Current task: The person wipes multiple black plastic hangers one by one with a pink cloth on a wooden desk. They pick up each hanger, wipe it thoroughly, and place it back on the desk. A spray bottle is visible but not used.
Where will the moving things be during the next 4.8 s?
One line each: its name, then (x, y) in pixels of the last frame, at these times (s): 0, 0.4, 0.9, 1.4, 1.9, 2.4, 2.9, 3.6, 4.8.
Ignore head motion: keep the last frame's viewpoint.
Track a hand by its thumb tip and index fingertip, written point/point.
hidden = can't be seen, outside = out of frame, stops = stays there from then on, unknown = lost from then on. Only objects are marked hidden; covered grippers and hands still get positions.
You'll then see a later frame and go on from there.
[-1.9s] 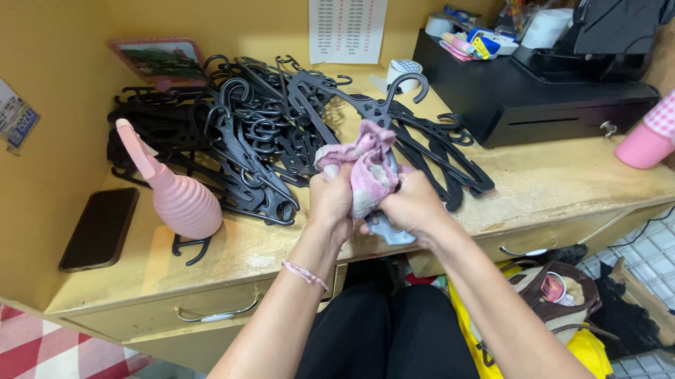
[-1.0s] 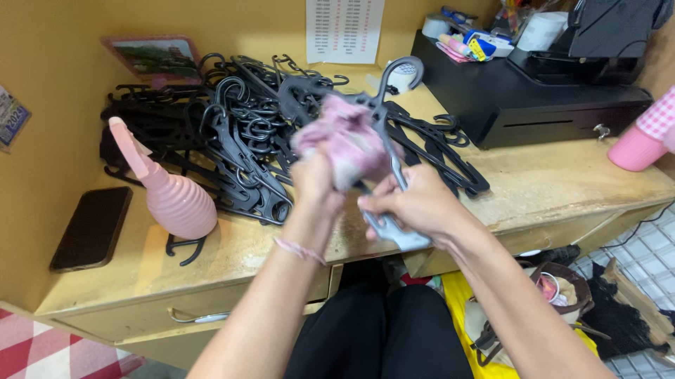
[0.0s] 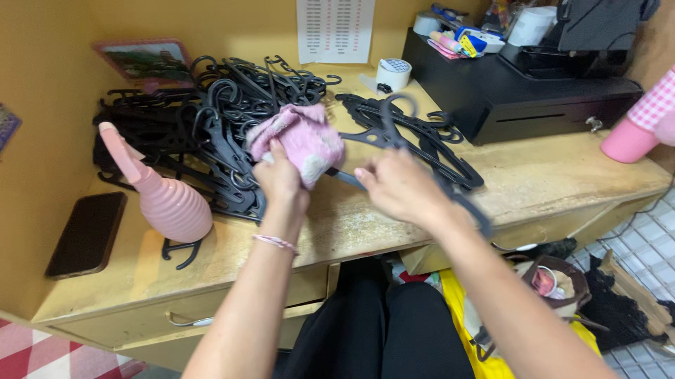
black plastic hanger: (382, 166) (403, 178) (404, 182) (408, 147) (406, 111) (382, 123) (331, 124) (303, 91) (340, 139)
pink and grey cloth: (301, 142) (318, 157) (316, 153) (258, 154) (294, 192) (326, 203) (337, 178) (297, 197) (345, 181)
left hand: (275, 139)/(287, 139) (304, 143)/(305, 137) (289, 142)/(297, 137) (230, 147)/(266, 132) (286, 175)/(314, 166) (317, 181)/(335, 176) (316, 155)/(327, 149) (316, 167)/(336, 163) (341, 180)/(344, 178)
right hand: (361, 175)/(372, 183) (366, 186)/(373, 207) (363, 181)/(375, 212) (388, 163)/(405, 190) (413, 124)/(421, 124) (396, 139)/(409, 143) (357, 154)/(370, 180) (359, 138)/(346, 152) (337, 185)/(346, 173)

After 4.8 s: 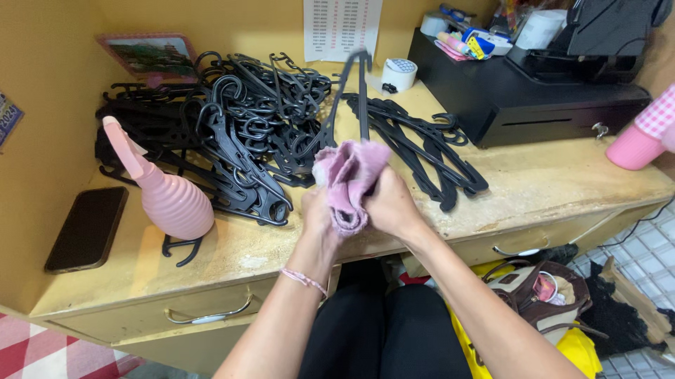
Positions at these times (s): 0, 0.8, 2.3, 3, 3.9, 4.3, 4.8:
black plastic hanger: (344, 139) (342, 116) (341, 116) (338, 134) (344, 150) (341, 151) (349, 118)
pink and grey cloth: (348, 181) (344, 148) (332, 148) (326, 140) (336, 164) (331, 165) (292, 174)
left hand: (344, 179)/(347, 178) (337, 150)/(342, 156) (328, 140)/(335, 140) (313, 143)/(318, 147) (313, 146)/(316, 145) (305, 153)/(316, 175) (276, 171)/(299, 159)
right hand: (340, 185)/(349, 173) (350, 167)/(355, 156) (340, 181)/(345, 166) (323, 206)/(342, 201) (328, 214)/(343, 186) (327, 220)/(345, 183) (342, 201)/(360, 177)

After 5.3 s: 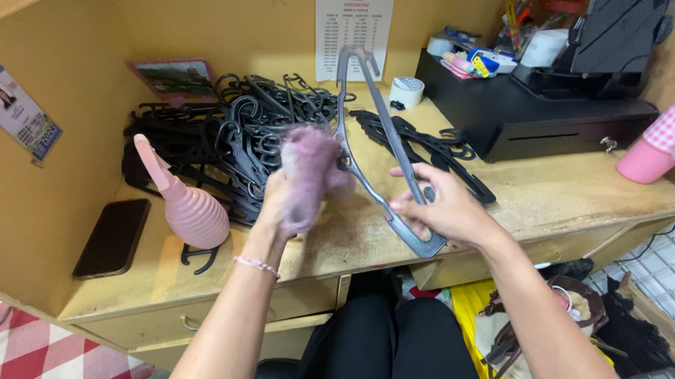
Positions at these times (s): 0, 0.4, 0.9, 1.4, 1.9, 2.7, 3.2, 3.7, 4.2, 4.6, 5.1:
black plastic hanger: (374, 147) (389, 160) (404, 162) (398, 179) (401, 181) (388, 174) (400, 183) (401, 192) (395, 193) (390, 197) (394, 182)
pink and grey cloth: (311, 174) (335, 173) (333, 180) (336, 201) (339, 186) (313, 190) (347, 197) (349, 191) (342, 176) (339, 187) (321, 187)
left hand: (297, 153)/(313, 152) (307, 140)/(312, 166) (340, 167)/(348, 177) (322, 172)/(319, 195) (331, 163)/(324, 168) (317, 174)/(331, 170) (340, 181)/(350, 187) (354, 175)/(363, 178) (335, 156)/(346, 166) (335, 170)/(342, 184) (322, 183)/(335, 178)
right hand: (391, 207)/(391, 174) (373, 149)/(386, 136) (367, 146)/(381, 153) (361, 161)/(367, 169) (366, 153)/(371, 165) (351, 181)/(356, 198) (380, 201)/(372, 208) (383, 202)/(375, 211) (368, 201)/(367, 214) (367, 211)/(364, 219) (364, 187)/(366, 198)

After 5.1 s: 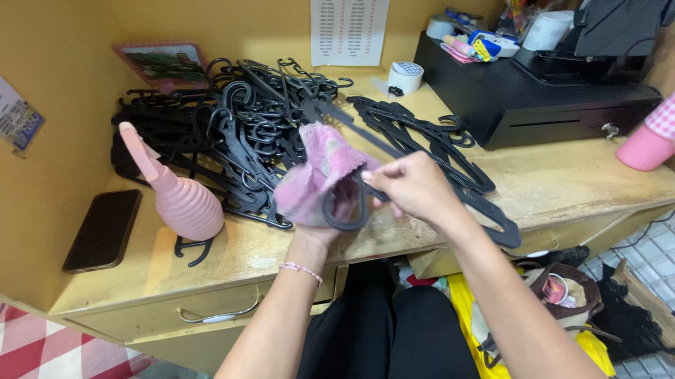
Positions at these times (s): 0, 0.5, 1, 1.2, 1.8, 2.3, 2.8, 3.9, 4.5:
black plastic hanger: (395, 171) (416, 151) (420, 163) (410, 146) (408, 97) (381, 124) (381, 121) (375, 136) (367, 157)
pink and grey cloth: (320, 177) (319, 193) (294, 148) (316, 171) (377, 204) (355, 173) (368, 182) (327, 183) (337, 134)
left hand: (321, 173)/(334, 167) (316, 179)/(331, 166) (294, 131)/(303, 132) (313, 164)/(320, 168) (375, 189)/(381, 175) (349, 162)/(355, 161) (357, 170)/(355, 177) (336, 174)/(353, 169) (321, 121)/(332, 119)
right hand: (365, 176)/(367, 188) (383, 161)/(386, 157) (407, 189)/(404, 188) (412, 156)/(411, 152) (421, 115)/(416, 134) (399, 137)/(395, 153) (397, 129)/(394, 145) (398, 141)/(400, 158) (390, 163)/(392, 190)

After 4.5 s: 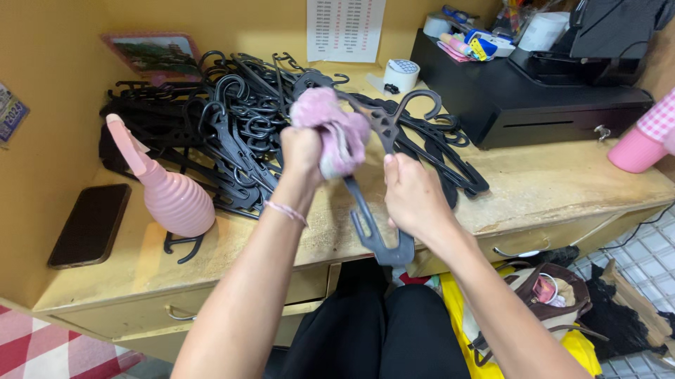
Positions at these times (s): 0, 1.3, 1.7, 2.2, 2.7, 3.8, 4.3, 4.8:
black plastic hanger: (364, 153) (409, 149) (387, 149) (388, 106) (402, 81) (425, 130) stops
pink and grey cloth: (332, 128) (266, 100) (291, 125) (352, 58) (354, 165) (337, 170) (379, 203) (379, 200)
left hand: (316, 115)/(328, 113) (305, 96)/(291, 69) (262, 88)/(269, 106) (345, 94)/(336, 80) (312, 143)/(341, 141) (307, 159)/(335, 155) (287, 178)/(316, 186) (325, 180)/(331, 173)
right hand: (387, 159)/(389, 187) (448, 154)/(466, 179) (427, 153)/(427, 171) (408, 83)/(386, 94) (417, 73)/(411, 83) (423, 117)/(408, 153) (410, 190)/(423, 170) (421, 213)/(415, 180)

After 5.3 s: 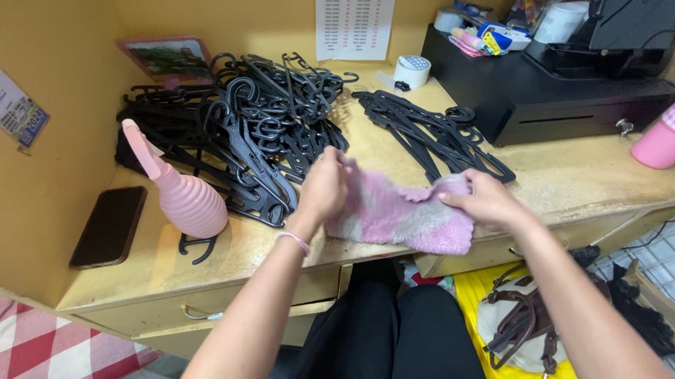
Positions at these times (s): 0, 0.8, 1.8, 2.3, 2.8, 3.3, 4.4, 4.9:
pink and grey cloth: (399, 211) (393, 210) (405, 195) (404, 190) (400, 193) (398, 194) (365, 194) (329, 176)
pink spray bottle: (182, 193) (170, 194) (241, 189) (332, 260) (254, 189) (168, 196) stops
left hand: (343, 166)/(339, 160) (213, 141)/(208, 132) (257, 174)/(268, 138) (351, 240)/(353, 227) (265, 169)/(250, 150) (174, 178)/(153, 145) (345, 194)/(333, 134) (310, 130)/(323, 130)
right hand: (442, 199)/(456, 187) (423, 197)/(422, 197) (441, 170)/(445, 156) (432, 159)/(438, 146) (429, 163)/(435, 148) (422, 166)/(427, 150) (377, 84)/(364, 89) (368, 108)/(378, 108)

